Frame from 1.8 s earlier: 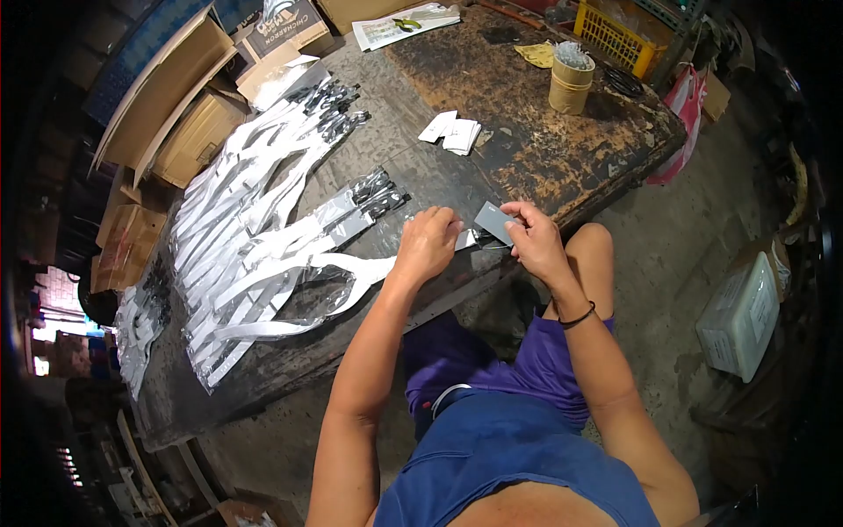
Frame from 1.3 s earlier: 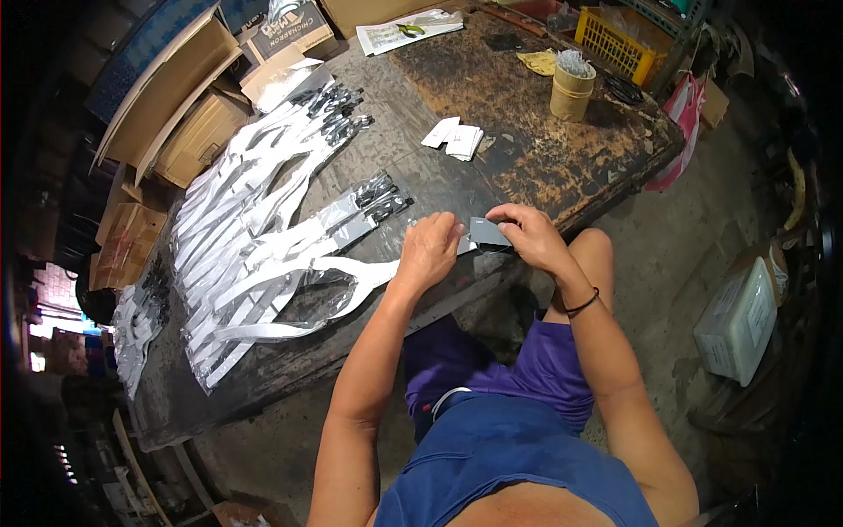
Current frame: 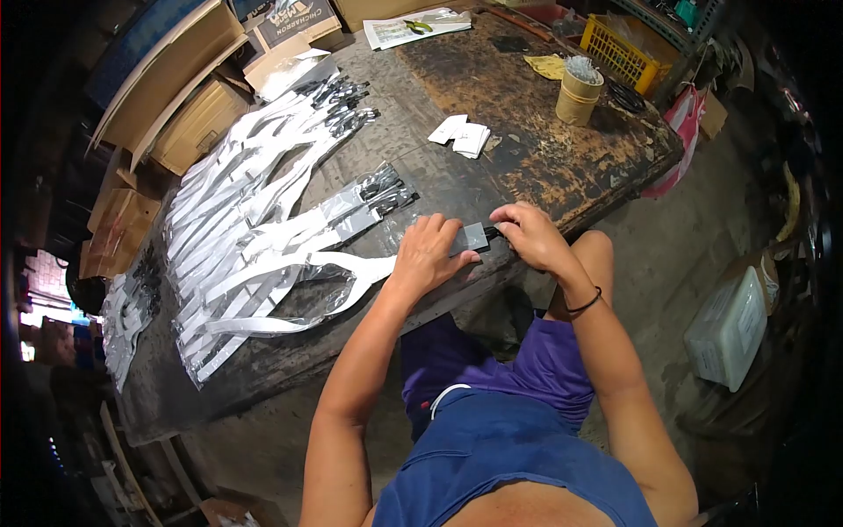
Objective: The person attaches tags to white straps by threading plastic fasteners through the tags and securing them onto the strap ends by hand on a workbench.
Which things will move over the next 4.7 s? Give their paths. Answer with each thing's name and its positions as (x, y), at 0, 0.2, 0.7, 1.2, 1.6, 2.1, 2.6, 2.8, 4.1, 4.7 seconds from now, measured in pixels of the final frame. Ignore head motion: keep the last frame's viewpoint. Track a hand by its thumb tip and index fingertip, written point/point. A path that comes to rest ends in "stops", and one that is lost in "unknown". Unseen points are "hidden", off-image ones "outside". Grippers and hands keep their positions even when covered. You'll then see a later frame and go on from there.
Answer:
white Y-shaped strap in clear sleeve: (364, 270) (362, 271) (362, 271) (362, 272) (362, 274) (357, 276) (342, 275) (338, 274) (353, 281) (362, 282)
gray rectangular tag: (469, 238) (466, 238) (467, 238) (465, 240) (463, 241) (457, 245) (448, 253) (450, 251) (449, 251) (465, 251)
left hand: (473, 257)/(459, 227) (475, 258)/(458, 228) (469, 258)/(456, 230) (467, 255)/(454, 227) (471, 257)/(454, 229) (467, 261)/(442, 236) (424, 265)/(413, 245) (417, 254)/(413, 251) (449, 271)/(443, 235) (478, 267)/(465, 233)
right hand: (505, 223)/(494, 211) (493, 237)/(484, 226) (491, 235)/(485, 233) (488, 245)/(478, 234) (481, 251)/(472, 237) (478, 248)/(467, 242) (477, 245)/(470, 243) (479, 245)/(470, 240) (490, 240)/(495, 237) (496, 245)/(482, 239)

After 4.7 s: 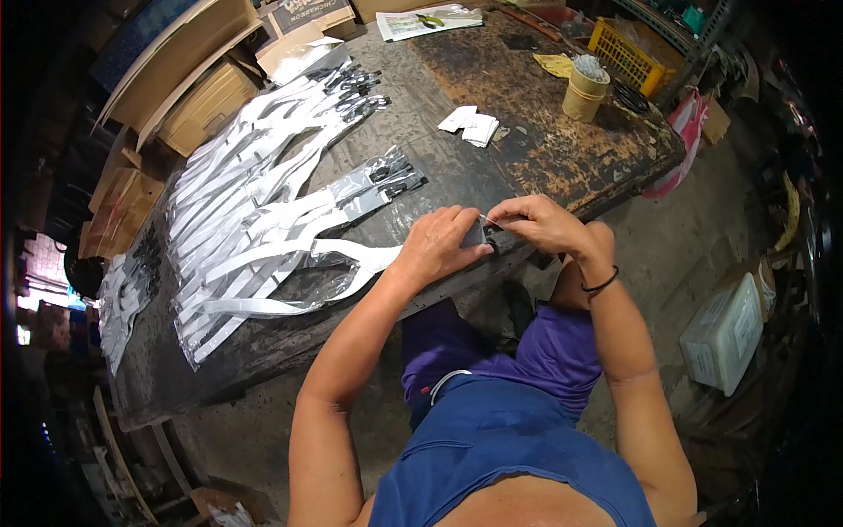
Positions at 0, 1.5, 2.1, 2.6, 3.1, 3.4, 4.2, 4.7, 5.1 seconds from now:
gray rectangular tag: (473, 233) (492, 218) (487, 221) (469, 232) (469, 227) (459, 225) (467, 223) (467, 228) (459, 229)
left hand: (486, 249)/(474, 215) (499, 239)/(491, 199) (486, 238)/(484, 197) (470, 249)/(460, 217) (465, 253)/(451, 216) (456, 248)/(441, 217) (461, 242)/(451, 216) stops
right hand: (504, 227)/(490, 222) (503, 216)/(498, 205) (493, 224)/(497, 223) (492, 221)/(492, 224) (494, 213)/(496, 215) (496, 209)/(500, 206) (493, 211)/(482, 190) (489, 212)/(484, 192) (490, 208)/(476, 194)

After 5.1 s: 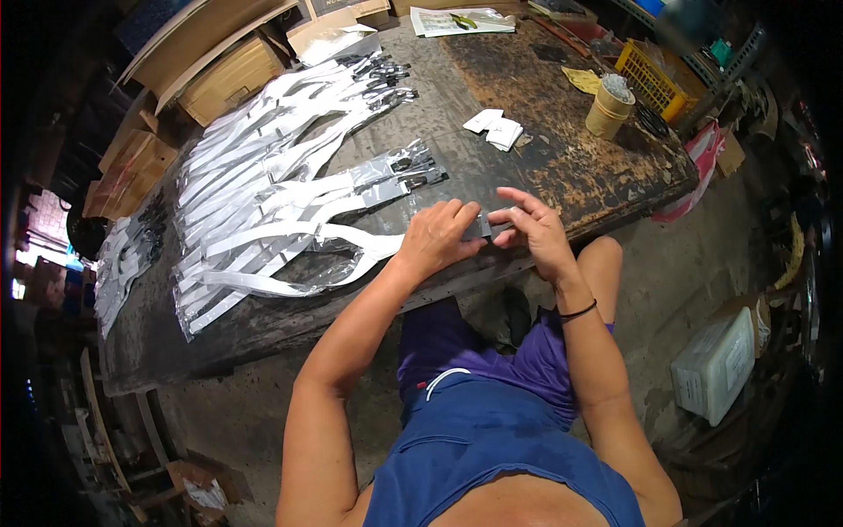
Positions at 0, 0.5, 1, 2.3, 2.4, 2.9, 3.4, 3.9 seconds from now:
white Y-shaped strap in clear sleeve: (374, 246) (376, 238) (387, 244) (390, 229) (393, 229) (390, 236) (422, 276) (459, 304)
gray rectangular tag: (477, 227) (478, 215) (503, 216) (518, 200) (520, 198) (539, 196) (560, 254) (560, 288)
left hand: (477, 241)/(474, 210) (474, 239)/(468, 192) (501, 230)/(500, 202) (436, 233)/(440, 200) (438, 236)/(439, 201) (427, 257)/(428, 193) (577, 206)/(581, 193) (583, 229)/(605, 227)
right hand: (510, 210)/(497, 194) (529, 195)/(515, 182) (526, 209)/(516, 187) (574, 177)/(573, 183) (577, 174)/(575, 180) (602, 165)/(599, 171) (609, 187)/(608, 188) (623, 210)/(623, 209)

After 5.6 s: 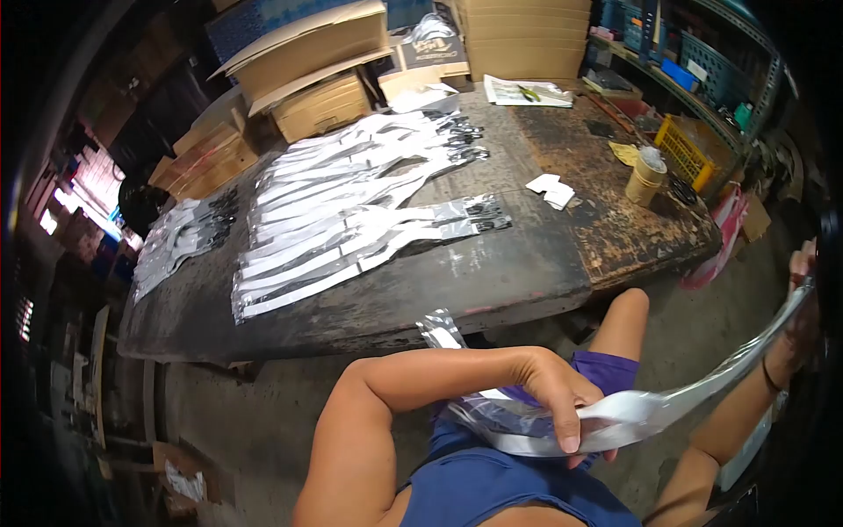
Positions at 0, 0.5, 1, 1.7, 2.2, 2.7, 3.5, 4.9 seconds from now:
white Y-shaped strap in clear sleeve: (626, 414) (550, 328) (487, 264) (382, 229) stops
gray rectangular tag: (785, 311) (685, 236) (607, 199) (459, 215) stops
dark-framed eyeglasses: hidden hidden hidden hidden hidden (700, 297) (626, 258) (734, 428)

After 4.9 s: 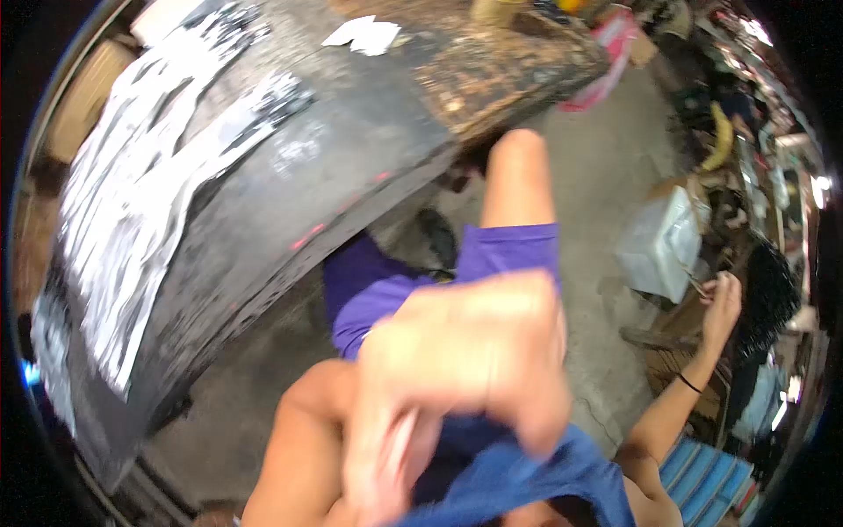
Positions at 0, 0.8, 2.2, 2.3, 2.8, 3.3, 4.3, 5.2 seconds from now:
dark-framed eyeglasses: (692, 277) (682, 277) (726, 361) (726, 363) (754, 404) hidden hidden hidden
left hand: (447, 516)/(520, 451) (490, 505)/(571, 473) (669, 486)/(680, 375) (648, 508)/(666, 413) unknown
right hand: (725, 277)/(718, 272) (710, 280)/(710, 275) (749, 390)/(737, 370) (753, 405)/(747, 375) (764, 416)/(777, 370) unknown

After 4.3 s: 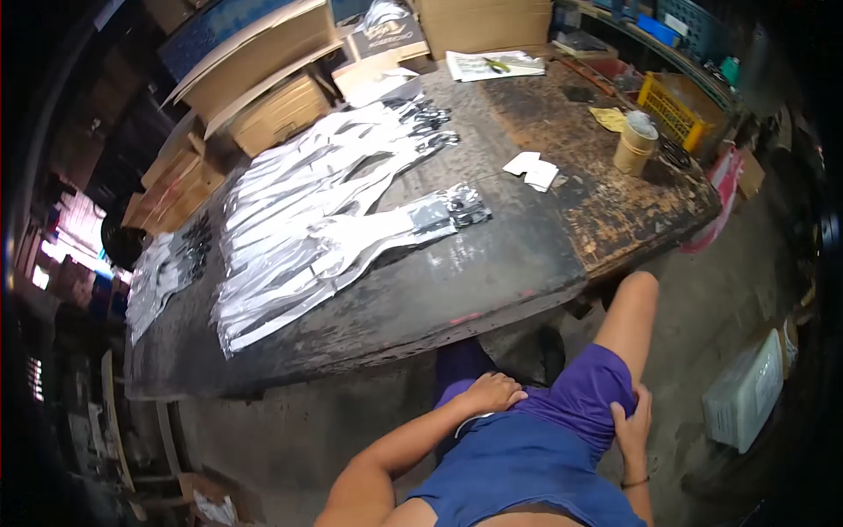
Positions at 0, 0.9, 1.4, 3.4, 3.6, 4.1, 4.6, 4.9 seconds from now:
white Y-shaped strap in clear sleeve: (345, 152) (345, 152) (361, 144) (519, 352) (540, 351) (580, 398) (668, 373) (671, 345)
left hand: (523, 402)/(511, 395) (385, 183)/(378, 186) (373, 147)/(374, 139) (556, 370)/(549, 331) (589, 383)/(584, 345) (558, 426)/(594, 404) (542, 445)/(603, 456) (512, 444)/(541, 439)
right hand: (613, 410)/(630, 388) (627, 318)/(637, 293) (628, 311)/(638, 292) (580, 404)/(622, 321) (567, 382)/(594, 321) (683, 368)/(693, 331) (762, 299)/(770, 256) (774, 253)/(769, 205)

